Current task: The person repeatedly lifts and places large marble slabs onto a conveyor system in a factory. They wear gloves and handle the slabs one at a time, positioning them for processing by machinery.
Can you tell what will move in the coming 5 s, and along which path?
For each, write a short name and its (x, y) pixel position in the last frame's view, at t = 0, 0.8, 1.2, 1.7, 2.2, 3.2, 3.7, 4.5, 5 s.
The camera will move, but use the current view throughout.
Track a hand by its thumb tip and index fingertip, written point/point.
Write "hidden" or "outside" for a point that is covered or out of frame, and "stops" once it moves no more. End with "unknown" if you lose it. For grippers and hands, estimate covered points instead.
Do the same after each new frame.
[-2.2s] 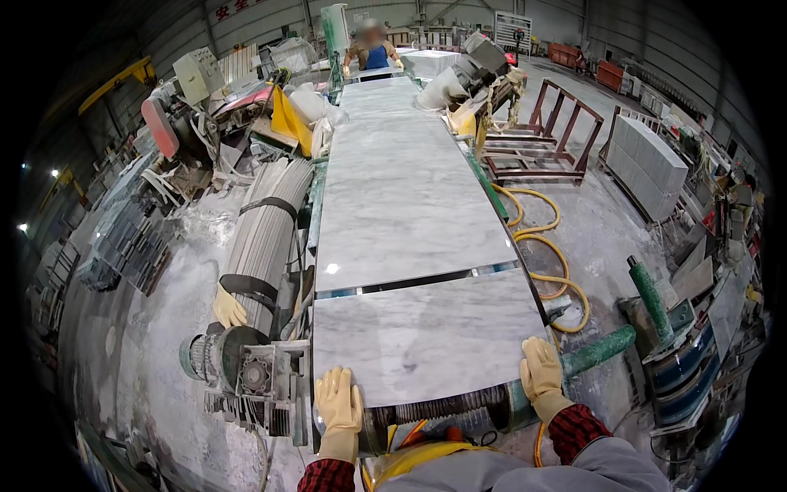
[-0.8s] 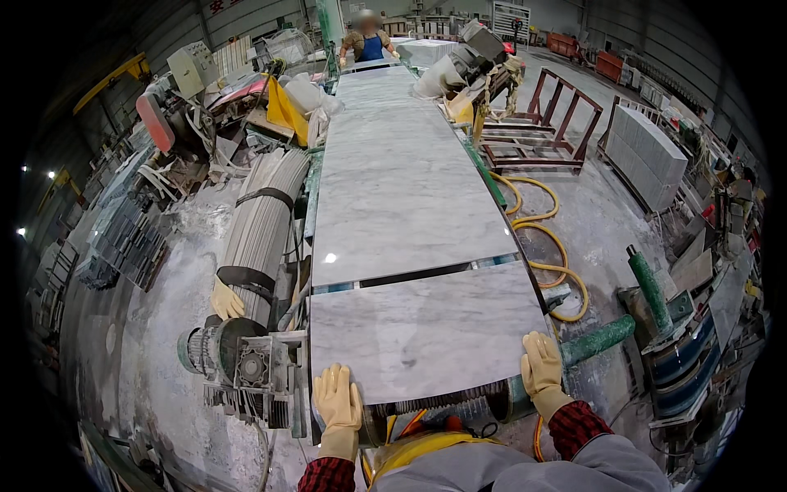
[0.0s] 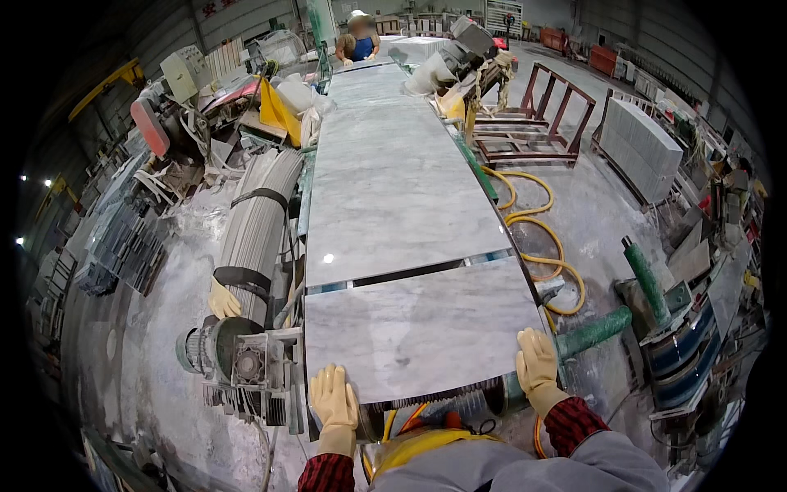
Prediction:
grey-veined white marble slab: (418, 327) (427, 331) (430, 325) (463, 368) (462, 368) (654, 380) (653, 384) (681, 360) (688, 344)
left hand: (348, 385)/(340, 369) (356, 402)/(349, 381) (369, 375)/(364, 351) (380, 362)/(380, 330) (372, 348)/(356, 328) (622, 355)/(610, 369) (639, 359)/(623, 362) (651, 351)/(642, 360) (657, 341)/(648, 348)
right hand: (520, 355)/(522, 335) (452, 410)/(450, 395) (431, 378)/(427, 382) (429, 422)/(422, 432) (414, 448)/(409, 432) (670, 403)/(665, 401) (663, 410)/(655, 420) (655, 421)/(647, 422) (668, 404)/(656, 411)

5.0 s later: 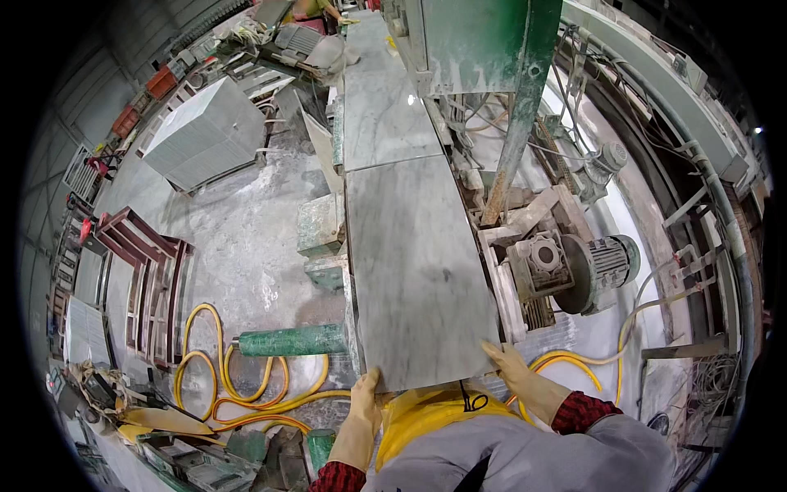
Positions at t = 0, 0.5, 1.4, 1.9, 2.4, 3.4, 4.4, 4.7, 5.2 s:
grey-veined white marble slab: (416, 264) (407, 256) (405, 240) (391, 255) (391, 252) (392, 236) (387, 266) stops
left hand: (375, 369)/(382, 370) (376, 371)/(384, 375) (374, 355)/(382, 360) (387, 356)/(400, 358) (399, 340)/(421, 354) (398, 334)/(420, 344) (365, 423)/(385, 428) (377, 490)/(394, 486) outside
right hand: (485, 346)/(485, 349) (481, 361)/(477, 369) (478, 350)/(476, 353) (483, 342)/(467, 361) (473, 315)/(462, 337) (471, 317)/(453, 338) (410, 357)/(418, 380) (382, 400)/(389, 412) (380, 451)/(389, 470)

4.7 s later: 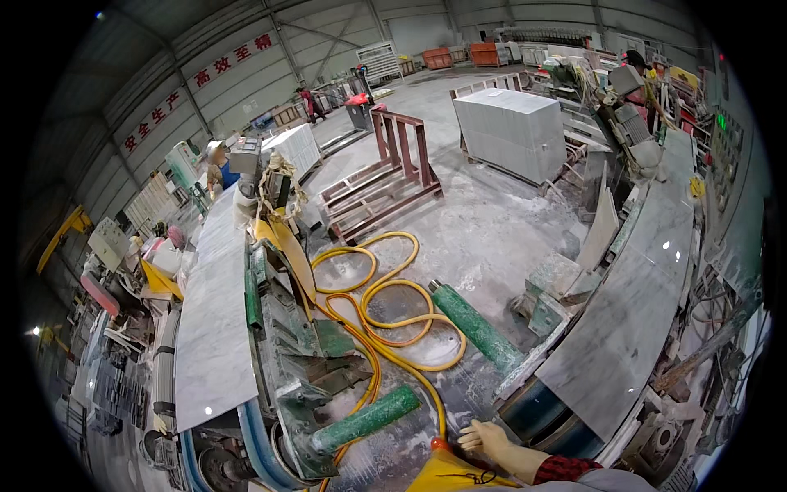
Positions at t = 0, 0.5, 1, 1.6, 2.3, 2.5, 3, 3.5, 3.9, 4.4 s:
grey-veined white marble slab: (214, 363) (214, 363) (214, 363) (219, 370) (228, 370) (225, 375) (223, 373) (223, 377) stops
left hand: (373, 457)/(382, 468) (325, 458)/(335, 463) (257, 476)/(265, 476) (213, 464)/(214, 464) (212, 429)/(204, 419) stops
right hand: (475, 421)/(463, 433) (420, 443)/(401, 458) (290, 462)/(300, 463) (253, 415)/(253, 400) (276, 406)/(274, 388) (280, 409)/(278, 391) (270, 402)/(268, 390) stops

